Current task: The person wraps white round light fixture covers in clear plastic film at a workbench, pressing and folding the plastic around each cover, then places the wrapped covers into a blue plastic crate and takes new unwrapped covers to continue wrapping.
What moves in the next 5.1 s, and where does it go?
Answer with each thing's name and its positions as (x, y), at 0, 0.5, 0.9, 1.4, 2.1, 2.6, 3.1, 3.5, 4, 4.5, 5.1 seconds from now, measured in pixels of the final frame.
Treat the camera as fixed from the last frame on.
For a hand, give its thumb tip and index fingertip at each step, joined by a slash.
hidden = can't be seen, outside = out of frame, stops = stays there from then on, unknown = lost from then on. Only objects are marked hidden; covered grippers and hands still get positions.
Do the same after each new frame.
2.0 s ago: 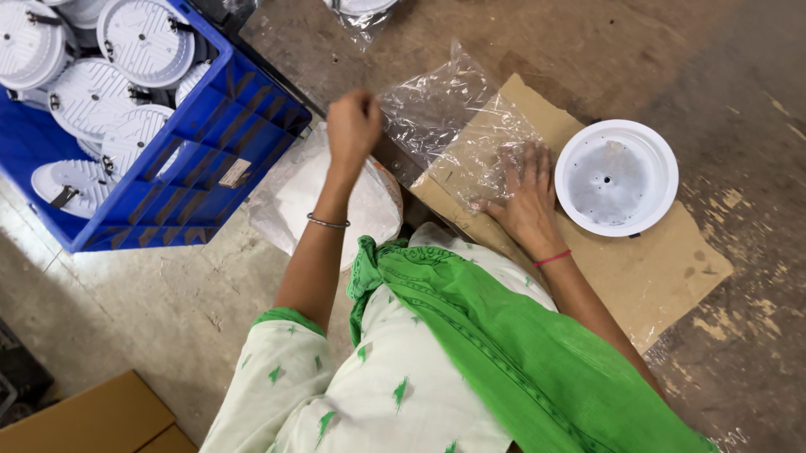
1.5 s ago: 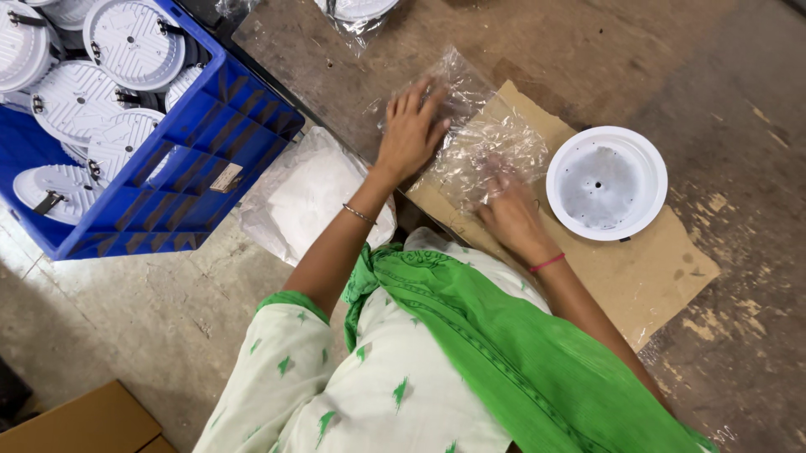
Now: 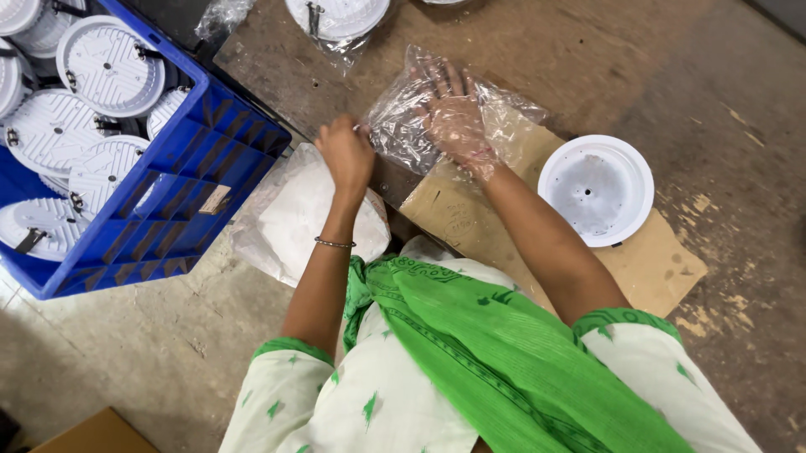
clear plastic bag: (447, 116) (445, 126) (444, 133) (443, 137) (463, 132) (512, 171) (530, 191) (536, 192) (604, 210) (560, 241) (556, 256)
white round light cover: (594, 191) (594, 191) (594, 191) (594, 191) (596, 200) (538, 222) (525, 184) (528, 179) (565, 205) (538, 262) (550, 276)
left hand: (365, 128)/(358, 126) (428, 95)/(421, 62) (437, 107)/(421, 66) (446, 108)/(426, 67) (512, 149)/(514, 125) (566, 237)/(589, 204) (597, 302)/(620, 275) (522, 259)/(570, 234) (534, 208)/(554, 200) (536, 204)/(540, 195) (555, 219)/(565, 217)
right hand: (412, 107)/(422, 87) (432, 120)/(442, 79) (476, 215)/(488, 184) (512, 242)/(516, 230) (635, 235)/(633, 226) (599, 244)/(589, 239) (585, 214)/(574, 192) (572, 209)/(573, 193) (724, 249)/(713, 240) (583, 235)/(568, 218) (575, 262)/(577, 246)

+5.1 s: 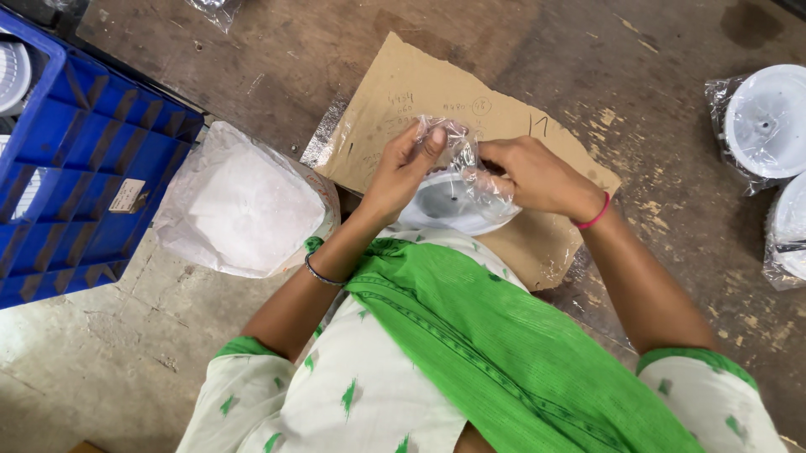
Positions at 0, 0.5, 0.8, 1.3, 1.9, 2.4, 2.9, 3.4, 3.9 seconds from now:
clear plastic bag: (453, 176) (460, 188) (471, 202) (483, 199) (477, 200) (472, 206) (463, 210) (450, 205) (368, 69)
white round light cover: (458, 201) (462, 209) (466, 214) (477, 208) (470, 209) (469, 215) (461, 218) (449, 212) (374, 70)
left hand: (440, 134)/(457, 134) (449, 153)/(459, 139) (462, 173)/(475, 158) (490, 231)/(481, 173) (474, 232)/(470, 170) (472, 215)/(465, 160) (453, 207)/(451, 182) (447, 190)/(437, 149) (385, 109)/(408, 76)
right hand: (471, 178)/(475, 164) (477, 179)/(469, 165) (483, 180)/(474, 165) (507, 183)/(475, 165) (488, 192)/(472, 162) (482, 182)/(469, 166) (475, 187)/(466, 168) (466, 192)/(452, 163) (465, 69)/(432, 67)

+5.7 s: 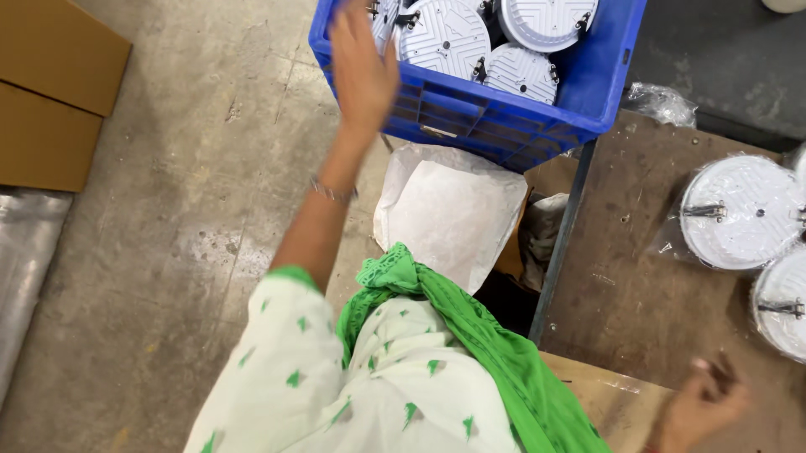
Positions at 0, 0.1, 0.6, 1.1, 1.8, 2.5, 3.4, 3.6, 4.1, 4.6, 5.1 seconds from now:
white round light cover: (382, 23) (382, 23) (377, 18) (380, 18) (383, 17) (380, 13) (374, 5) outside (536, 129) (603, 330) (614, 379)
white round light cover: hidden hidden hidden hidden hidden hidden hidden outside (567, 153) (616, 356) (643, 426)
left hand: (392, 38)/(371, 15) (373, 7)/outside outside unknown
right hand: (701, 369)/(715, 364) (676, 363)/(690, 356) (620, 336)/(629, 327) (591, 325)/(596, 315) (592, 317)/(593, 311) (593, 318)/(592, 311) (590, 318)/(593, 311) (589, 317)/(592, 310) (612, 261)/(595, 232) (633, 409)/(627, 381) outside

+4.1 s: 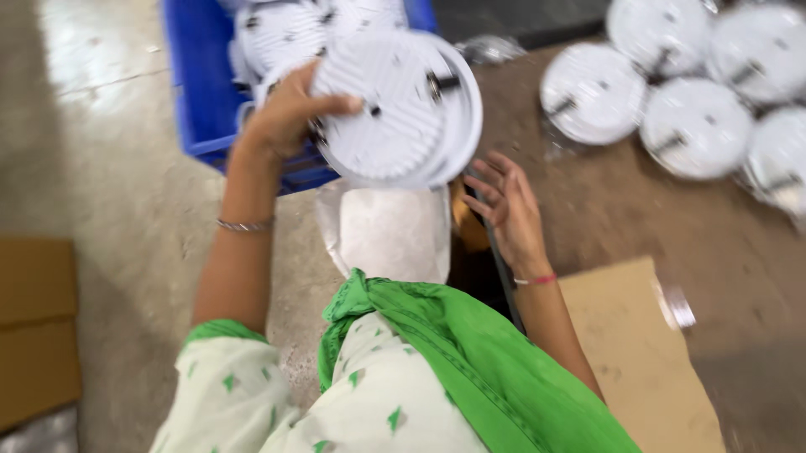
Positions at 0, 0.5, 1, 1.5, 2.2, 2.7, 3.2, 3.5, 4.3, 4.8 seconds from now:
white round light cover: (382, 108) (551, 238) (589, 273) (584, 229) (608, 231) (597, 223) (606, 235) (614, 239) stops
white round light cover: (422, 113) (585, 258) (655, 308) (742, 367) (733, 379) (738, 379) outside outside (741, 308) (710, 296)
left hand: (351, 109)/(357, 73) (538, 233)/(547, 201) (584, 252)/(592, 236) (580, 208)/(582, 201) (613, 209)/(613, 199) (596, 262)/(623, 254) (598, 294)/(609, 275) (576, 276)/(578, 264) (389, 233)/(382, 229) (412, 268)/(415, 263)
right hand: (514, 176)/(491, 163) (621, 290)/(605, 270) (677, 345)/(670, 327) (743, 413)/(741, 396) (734, 425)/(728, 408) (718, 419)/(706, 391) (700, 405)/(681, 390) (697, 403)/(678, 390) (770, 342)/(750, 326) (758, 361)/(752, 347)

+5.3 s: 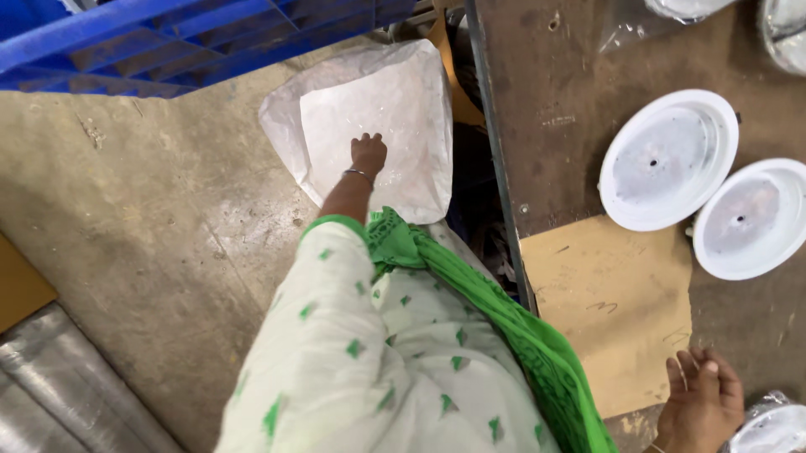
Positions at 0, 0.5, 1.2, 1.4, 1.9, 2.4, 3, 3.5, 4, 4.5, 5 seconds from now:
white round light cover: (752, 219) (752, 219) (752, 219) (752, 219) (752, 219) (752, 219) (752, 219) (752, 219) (752, 219) (752, 219) (713, 235)
clear plastic bag: hidden (409, 149) (551, 245) (592, 271) (592, 333) (575, 299) (574, 289) (576, 285) (602, 277) (565, 285) (565, 285)
left hand: (383, 158)/(382, 147) (360, 150)/(352, 131) (493, 191)/(502, 168) (544, 207)/(542, 172) (553, 289)/(596, 257) (537, 261)/(540, 236) (593, 281)/(621, 251) (584, 283)/(612, 244) (592, 333)/(611, 274) (585, 332)/(628, 289) (580, 308)/(636, 301)
right hand: (709, 367)/(707, 360) (604, 261)/(605, 242) (641, 275)/(633, 271) (668, 304)/(662, 300) (598, 354)/(610, 320) (558, 297)/(612, 279) (558, 322)/(623, 307) (522, 346)/(558, 314) (688, 309)/(695, 301) (677, 278)/(681, 274) (719, 252)/(710, 236)

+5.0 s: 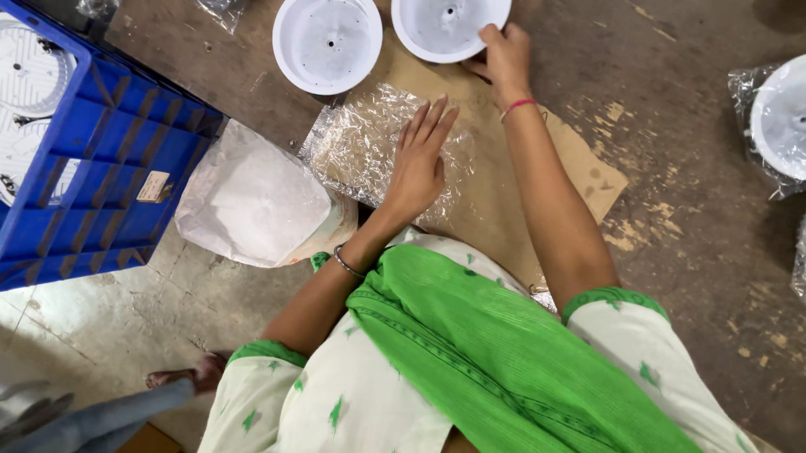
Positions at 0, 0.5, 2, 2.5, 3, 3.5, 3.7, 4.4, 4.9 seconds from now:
white round light cover: (451, 14) (537, 195) (467, 164) (491, 135) (451, 151) (481, 127) (477, 129) (469, 153) (473, 165)
clear plastic bag: (384, 151) (381, 143) (424, 102) (467, 75) (429, 136) (474, 123) (486, 143) (481, 144) (473, 152)
left hand: (433, 160)/(451, 110) (481, 126)/(479, 107) (503, 158)/(517, 119) (522, 178)/(553, 133) (528, 190)/(556, 154) (537, 206)/(558, 170) (494, 142)/(526, 109) (452, 114)/(449, 99) (443, 104)/(434, 101)
right hand: (480, 18)/(477, 18) (581, 160)/(577, 162) (523, 182)/(511, 169) (535, 181)/(530, 159) (518, 179)/(512, 163) (544, 173)/(531, 157) (519, 167)/(527, 142) (579, 196)/(576, 186) (514, 61)/(509, 49)

